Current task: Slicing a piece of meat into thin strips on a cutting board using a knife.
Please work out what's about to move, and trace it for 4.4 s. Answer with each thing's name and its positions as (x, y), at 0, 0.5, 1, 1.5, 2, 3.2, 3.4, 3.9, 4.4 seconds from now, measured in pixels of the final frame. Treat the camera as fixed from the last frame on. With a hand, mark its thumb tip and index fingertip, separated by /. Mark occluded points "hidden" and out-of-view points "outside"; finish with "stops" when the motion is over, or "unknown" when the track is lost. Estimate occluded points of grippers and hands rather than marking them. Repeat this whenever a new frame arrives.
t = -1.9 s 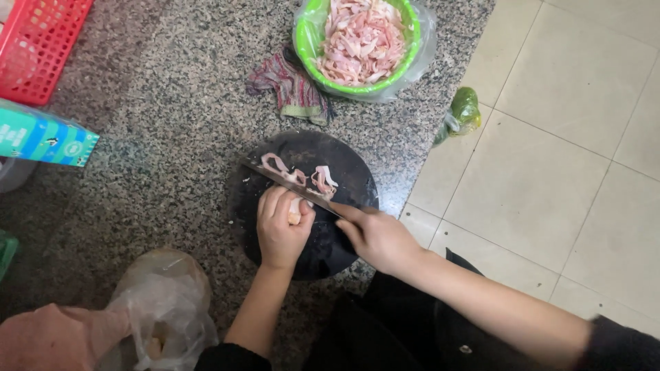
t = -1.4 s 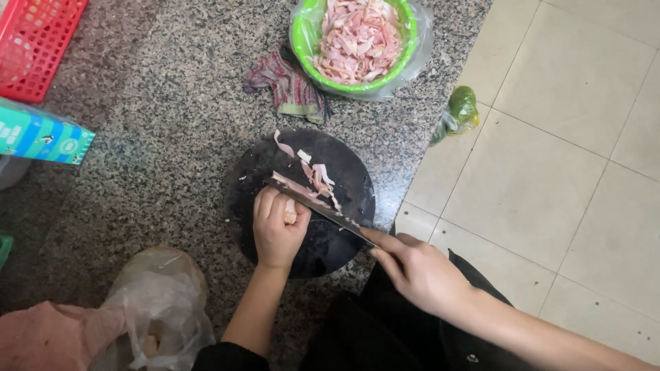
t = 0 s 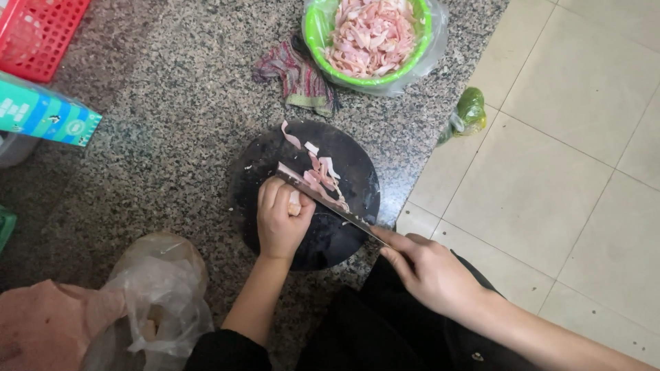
cleaver knife with wooden handle: (340, 211) (316, 197) (307, 188) (335, 209) (333, 207) (310, 197) (335, 210) (326, 201) (340, 217)
right hand: (381, 252)/(369, 225) (350, 228)/(342, 211) (336, 211)/(328, 196) (373, 245)/(362, 221) (366, 238)/(356, 220) (350, 232)/(340, 214) (369, 242)/(359, 224) (361, 234)/(351, 217) (383, 260)/(371, 234)

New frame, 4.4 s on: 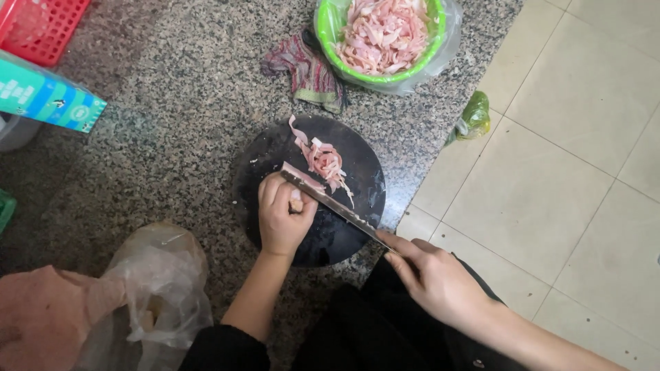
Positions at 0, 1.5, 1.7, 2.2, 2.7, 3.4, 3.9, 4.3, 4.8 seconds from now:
cleaver knife with wooden handle: (345, 213) (340, 210) (341, 211) (324, 201) (310, 188) (340, 216) (303, 192) (323, 203) (335, 207)
right hand: (388, 258)/(376, 231) (381, 251)/(369, 224) (383, 253)/(372, 226) (359, 234)/(350, 219) (342, 217)/(335, 202) (381, 259)/(371, 231) (335, 223)/(327, 205) (357, 239)/(349, 221) (366, 240)/(356, 221)

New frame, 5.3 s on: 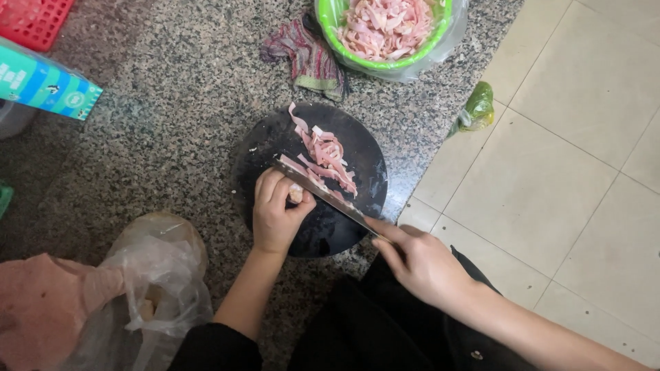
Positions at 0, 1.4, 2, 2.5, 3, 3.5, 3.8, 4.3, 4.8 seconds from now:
cleaver knife with wooden handle: (335, 202) (338, 208) (333, 199) (306, 181) (335, 206) (297, 183) (315, 191) (328, 180) (335, 211)
left hand: (300, 187)/(296, 182) (301, 189)/(294, 186) (305, 193)/(294, 186) (305, 191)/(294, 182) (300, 190)/(292, 190) (302, 193)/(293, 187) (304, 192)/(294, 185) (305, 190)/(292, 184) (295, 191)/(288, 204)
right hand: (374, 242)/(365, 217) (377, 247)/(366, 223) (366, 237)/(358, 218) (339, 215)/(330, 198) (374, 246)/(365, 222) (333, 217)/(325, 200) (351, 227)/(343, 209) (349, 206)/(339, 191) (373, 251)/(363, 225)

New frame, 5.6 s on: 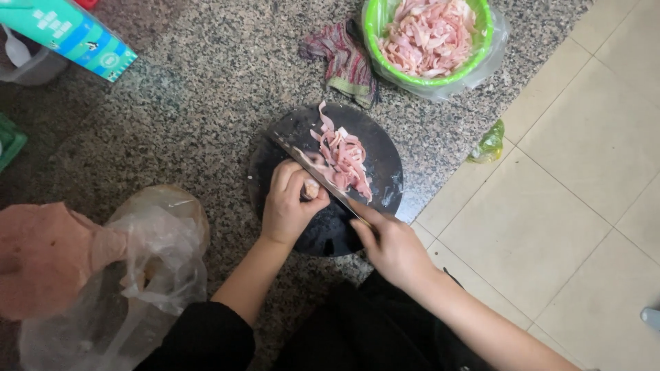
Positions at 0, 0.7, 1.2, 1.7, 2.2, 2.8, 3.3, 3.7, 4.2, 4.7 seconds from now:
cleaver knife with wooden handle: (326, 184) (322, 177) (348, 209) (314, 177) (318, 177) (347, 195) (346, 211) (316, 182) stops
left hand: (318, 186)/(309, 181) (321, 187)/(312, 178) (313, 189)/(304, 195) (313, 190)/(308, 181) (315, 189)/(308, 179) (316, 200)/(315, 183) (314, 195)/(311, 194) (313, 198)/(311, 186) stops
right hand: (353, 223)/(347, 202) (351, 215)/(344, 197) (380, 255)/(374, 229) (342, 217)/(339, 200) (345, 217)/(341, 201) (377, 243)/(370, 218) (381, 259)/(374, 233) (344, 225)/(342, 209) (341, 216)/(336, 199) (340, 217)/(335, 199)

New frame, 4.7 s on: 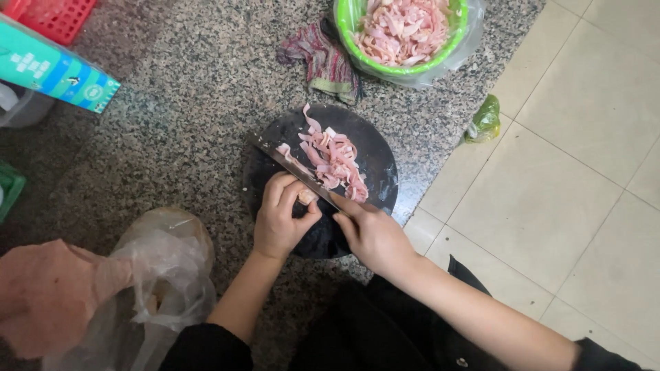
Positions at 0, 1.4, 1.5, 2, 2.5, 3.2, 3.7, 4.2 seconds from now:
cleaver knife with wooden handle: (308, 181) (332, 204) (311, 189) (313, 189) (338, 209) (344, 220) (304, 188) (309, 187)
left hand: (310, 202)/(306, 187) (307, 197)/(303, 200) (308, 200)/(303, 195) (308, 202)/(304, 189) (308, 200)/(305, 197) (308, 201)/(302, 202) (308, 202)/(303, 199) (308, 202)/(304, 194)
right hand: (338, 217)/(331, 200) (368, 248)/(362, 223) (349, 231)/(345, 212) (344, 226)/(339, 210) (369, 245)/(360, 222) (386, 268)/(379, 237) (337, 224)/(332, 207) (340, 224)/(334, 207)

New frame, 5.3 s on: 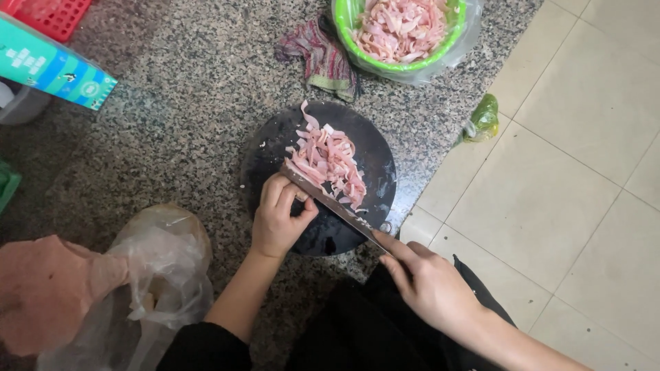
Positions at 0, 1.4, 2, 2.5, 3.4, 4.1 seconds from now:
cleaver knife with wooden handle: (342, 212) (338, 212) (333, 206) (316, 195) (352, 198) (339, 181)
left hand: (304, 196)/(300, 198) (302, 196)/(297, 197) (303, 196)/(299, 188) (297, 193)/(294, 185) (327, 205)/(332, 190) (373, 204)/(376, 181)
right hand: (382, 259)/(375, 230) (377, 256)/(369, 229) (364, 243)/(358, 225) (348, 232)/(342, 215) (392, 237)/(388, 214) (391, 213)/(382, 187)

